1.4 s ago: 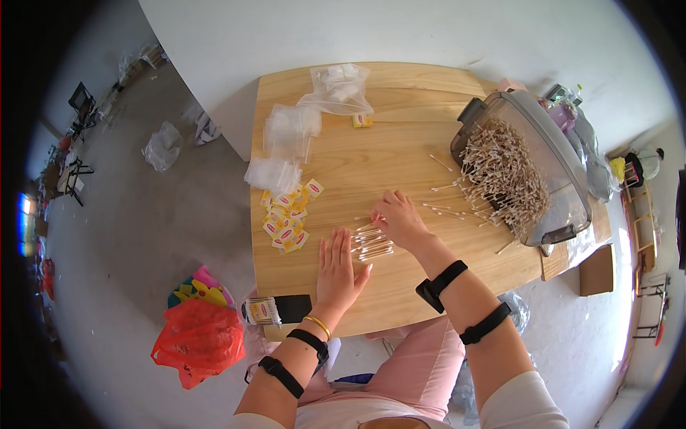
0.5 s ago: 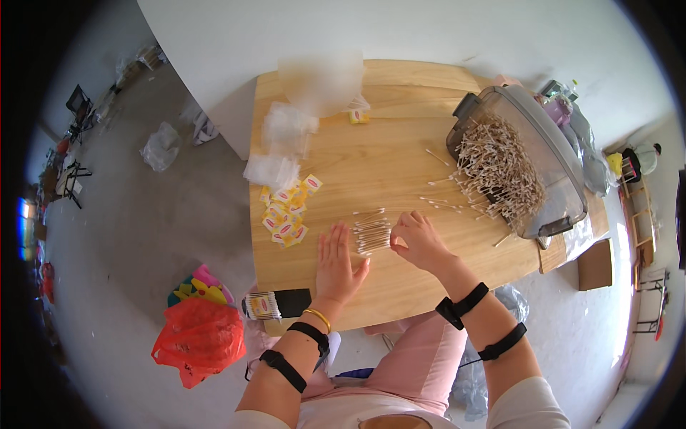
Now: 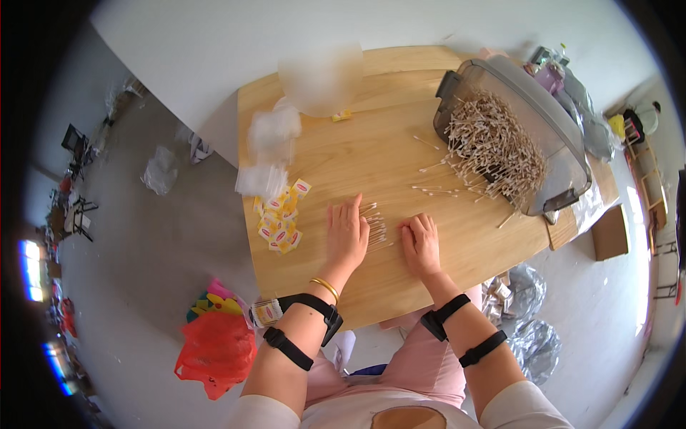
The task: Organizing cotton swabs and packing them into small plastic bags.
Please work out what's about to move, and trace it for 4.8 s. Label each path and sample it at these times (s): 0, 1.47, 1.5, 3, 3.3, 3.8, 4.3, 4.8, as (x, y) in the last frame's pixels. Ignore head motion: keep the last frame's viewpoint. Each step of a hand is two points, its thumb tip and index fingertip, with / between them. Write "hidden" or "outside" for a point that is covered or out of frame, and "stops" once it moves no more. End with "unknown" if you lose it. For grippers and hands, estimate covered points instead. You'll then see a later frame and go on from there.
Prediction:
bunch of wooden cotton swabs: (371, 226) hidden hidden (359, 245) (366, 242) (370, 240) (371, 245) (371, 252)
right hand: (406, 229)/(404, 227) (411, 231)/(427, 205) (411, 230)/(427, 205) (369, 236)/(361, 221) (382, 252)/(377, 236) (376, 251)/(372, 236) (380, 251)/(373, 240) (386, 244)/(374, 236)

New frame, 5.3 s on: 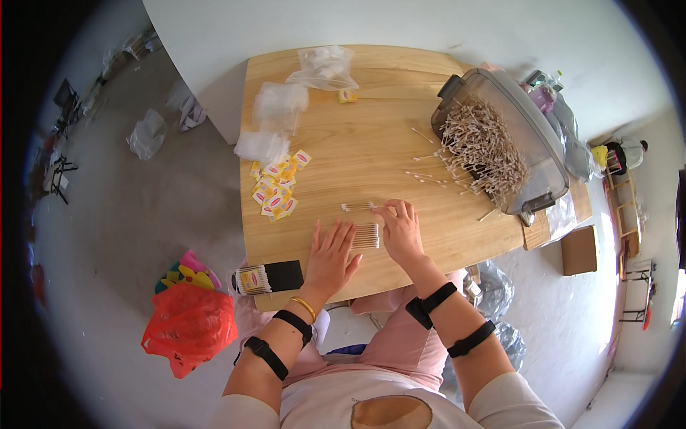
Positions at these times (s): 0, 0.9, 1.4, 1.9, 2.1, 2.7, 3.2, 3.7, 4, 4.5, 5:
bunch of wooden cotton swabs: (363, 236) (361, 245) (359, 245) (356, 246) (356, 245) (355, 245) (299, 269) (284, 273) (274, 274) (269, 275) hidden
left hand: (360, 256)/(353, 225) (359, 269)/(338, 231) stops
right hand: (387, 226)/(375, 212) (363, 258)/(377, 222) (358, 265)/(369, 226) (351, 268)/(354, 233) (352, 269)/(358, 231) (349, 262)/(367, 226) (302, 285)/(311, 244) (287, 287)/(290, 250) (272, 295)/(277, 254) (277, 296)/(285, 252) (273, 286)/(283, 245)

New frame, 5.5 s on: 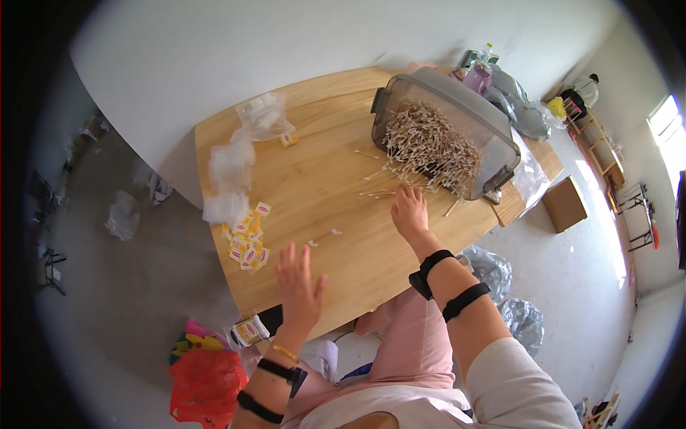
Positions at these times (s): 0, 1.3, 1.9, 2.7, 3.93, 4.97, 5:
left hand: (325, 275)/(305, 247) (349, 271)/(331, 241) (351, 271)/(333, 240) (347, 269)/(333, 239) (352, 268)/(335, 236) (349, 275)/(334, 240) (349, 275)/(334, 240)
right hand: (396, 207)/(398, 188) (339, 214)/(339, 208) (347, 196)/(343, 181) (391, 190)/(391, 188) (334, 224)/(333, 222) (374, 222)/(374, 215) (373, 222)/(374, 215)

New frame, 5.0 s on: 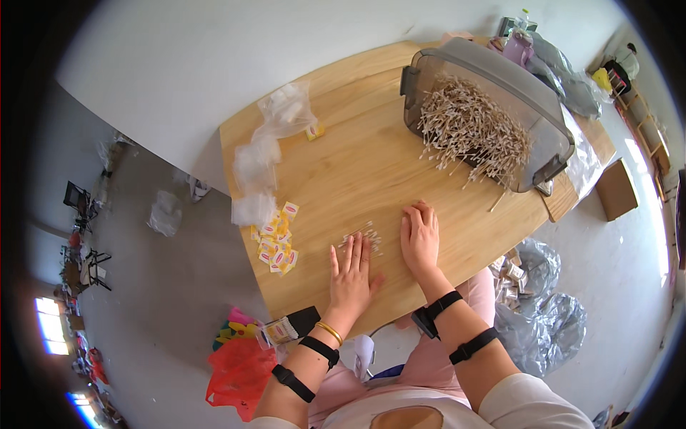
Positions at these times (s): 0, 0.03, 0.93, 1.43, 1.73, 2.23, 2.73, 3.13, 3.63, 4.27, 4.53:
bunch of wooden cotton swabs: (362, 240) (362, 240) (356, 230) (360, 234) (359, 242) (356, 238) (362, 237) (360, 242) (360, 243) (369, 252) (365, 254)
left hand: (381, 276)/(364, 239) (381, 276)/(364, 239) (378, 255)/(351, 222) (373, 236)/(349, 207) (359, 247)/(329, 217) (357, 241)/(333, 214) (372, 247)/(353, 218) (354, 270)/(339, 248) (367, 258)/(351, 237) (377, 273)/(355, 245) (373, 272)/(340, 245)
right hand: (407, 219)/(408, 211) (406, 219)/(407, 211) (400, 221)/(405, 208) (401, 221)/(405, 208) (403, 222)/(407, 209) (365, 233)/(361, 208) (402, 237)/(399, 215) (376, 247)/(370, 230) (375, 239)/(369, 229) (390, 265)/(383, 237) (373, 272)/(378, 232)

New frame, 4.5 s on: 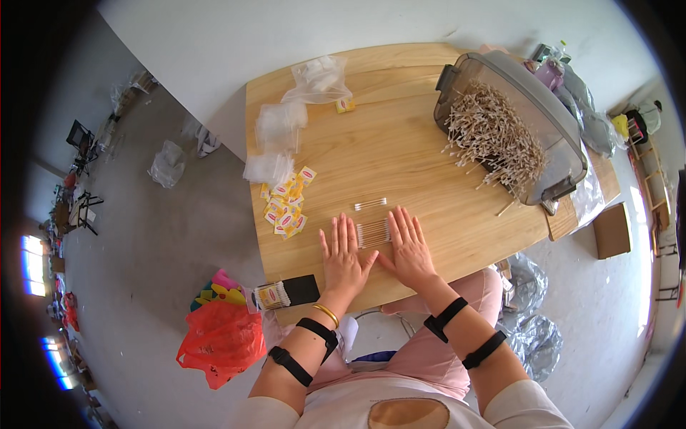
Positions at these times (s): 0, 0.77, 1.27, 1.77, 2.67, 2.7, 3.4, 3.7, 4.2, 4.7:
bunch of wooden cotton swabs: (373, 233) (375, 231) (314, 279) (305, 284) (290, 289) (289, 289) hidden hidden hidden hidden
left hand: (378, 252)/(351, 220) (365, 259)/(336, 229) (258, 286)/(260, 286) (259, 281)/(279, 287) (256, 281)/(267, 290) (256, 281)/(267, 291) (275, 287)/(277, 285) stops
right hand: (378, 253)/(390, 213) (372, 248)/(381, 212) (315, 295)/(315, 260) (314, 296)/(307, 266) (292, 310)/(298, 267) (290, 310)/(296, 268) (301, 287)/(294, 276) (297, 291)/(288, 279) (302, 293)/(293, 285) (291, 279)/(286, 268)

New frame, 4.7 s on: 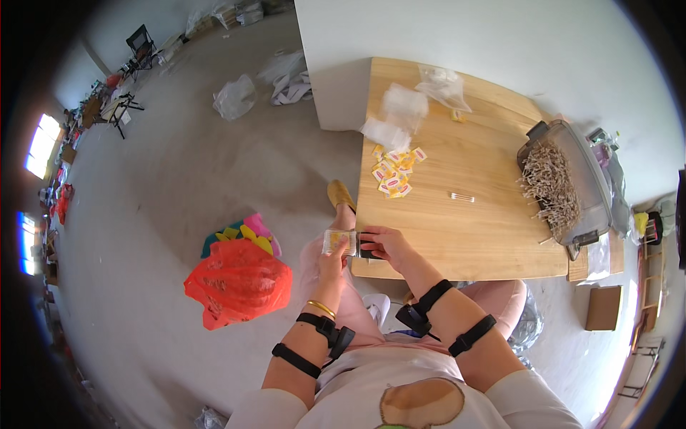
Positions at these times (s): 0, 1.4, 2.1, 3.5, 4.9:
small clear plastic bag with yellow label: (340, 242) (461, 270) (485, 284) (474, 280) (419, 259)
left hand: (345, 236)/(341, 240) (402, 274)/(392, 214) (470, 276)/(467, 261) (467, 265)/(463, 259) (421, 252)/(408, 251)
right hand: (366, 238)/(359, 228) (483, 270)/(487, 256) (492, 272)/(489, 256) (475, 262)/(479, 253) (422, 256)/(434, 259)

